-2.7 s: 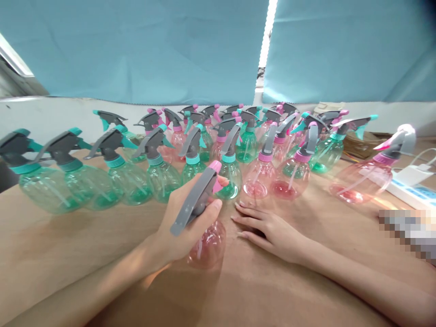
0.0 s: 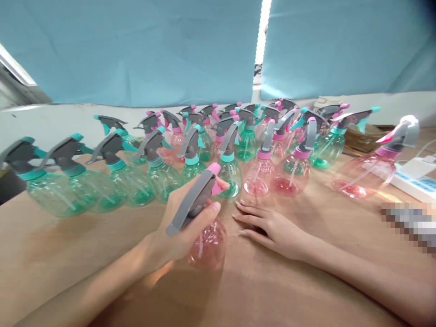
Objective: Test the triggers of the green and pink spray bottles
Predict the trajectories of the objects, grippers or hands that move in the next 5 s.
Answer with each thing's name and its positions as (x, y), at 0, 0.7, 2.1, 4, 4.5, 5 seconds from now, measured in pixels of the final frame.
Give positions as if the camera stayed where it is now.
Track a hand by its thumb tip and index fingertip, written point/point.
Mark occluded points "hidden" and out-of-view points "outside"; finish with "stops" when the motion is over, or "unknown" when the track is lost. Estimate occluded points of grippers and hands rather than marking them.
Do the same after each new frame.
pink spray bottle with grey head: (204, 227) (204, 227) (204, 228) (208, 227) (258, 229) hidden
left hand: (217, 206)/(225, 175) (218, 205)/(224, 194) (220, 212)/(223, 170) (220, 201)/(224, 168) (275, 203)/(273, 186) (368, 219)/(343, 173)
right hand: (243, 235)/(232, 217) (244, 235)/(233, 217) (243, 235)/(232, 217) (243, 242)/(233, 219) (253, 279)/(250, 226) unknown

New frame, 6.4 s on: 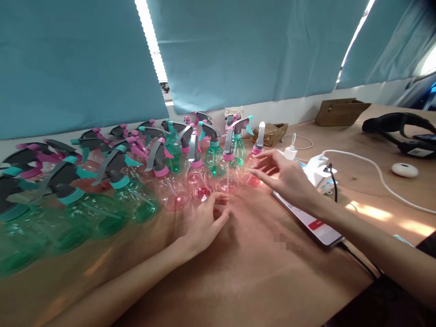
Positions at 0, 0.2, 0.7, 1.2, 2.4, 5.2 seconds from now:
pink spray bottle with grey head: (256, 160) (256, 160) (254, 161) (261, 181) (40, 312) (49, 311)
left hand: (229, 209)/(229, 202) (232, 203)/(232, 194) (237, 195)/(236, 186) (233, 203)/(231, 193) (65, 278)/(84, 241) (72, 278)/(93, 245)
right hand: (251, 172)/(254, 161) (268, 161)/(277, 157) (247, 170)/(253, 155) (252, 196)/(259, 172) outside/(122, 258) (146, 275)/(143, 253)

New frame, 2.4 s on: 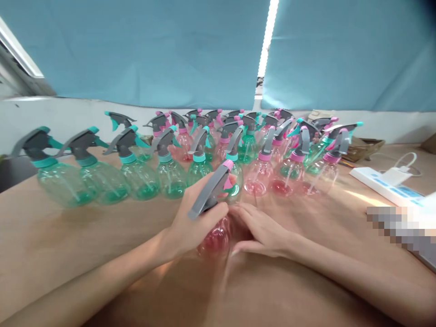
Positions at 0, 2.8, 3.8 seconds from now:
right hand: (231, 256)/(223, 210) (240, 231)/(230, 214) (241, 233)/(230, 214)

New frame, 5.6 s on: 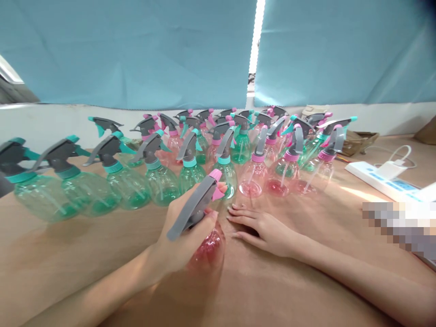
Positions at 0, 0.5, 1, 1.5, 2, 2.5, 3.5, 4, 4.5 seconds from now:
left hand: (215, 213)/(224, 191) (213, 220)/(221, 207) (213, 214)/(224, 192) (213, 211)/(222, 193) (214, 212)/(223, 195) (215, 211)/(217, 213) unknown

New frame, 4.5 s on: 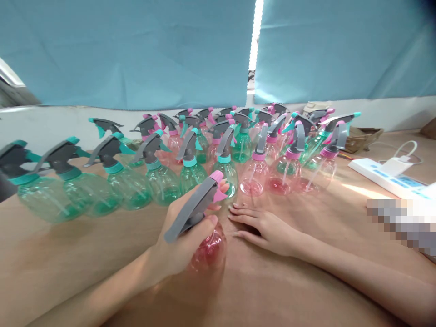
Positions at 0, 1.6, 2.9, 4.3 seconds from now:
pink spray bottle with grey head: hidden (206, 236) (327, 276) (352, 155)
right hand: (238, 237)/(226, 219) (236, 261)/(228, 223) unknown

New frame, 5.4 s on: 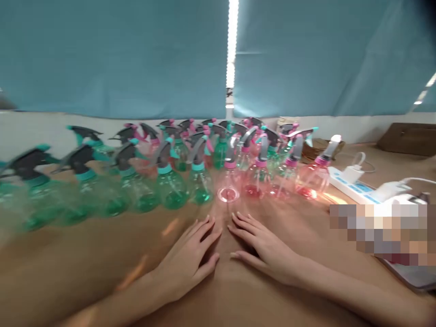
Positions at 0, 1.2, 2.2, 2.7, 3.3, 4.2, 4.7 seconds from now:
green spray bottle with grey head: (8, 209) outside outside (169, 273) (196, 239) (182, 220) (182, 218)
left hand: (214, 253)/(222, 230) (26, 214)/(0, 201) (80, 299)/(66, 260) (202, 269)/(189, 223) (218, 208)/(223, 195) (198, 205)/(211, 187) (198, 208)/(211, 190)
right hand: (234, 259)/(227, 228) (14, 311)/(29, 279) outside/(98, 241) (182, 304)/(185, 232) (193, 288)/(204, 214) (218, 242)/(209, 223) (219, 240)/(210, 223)

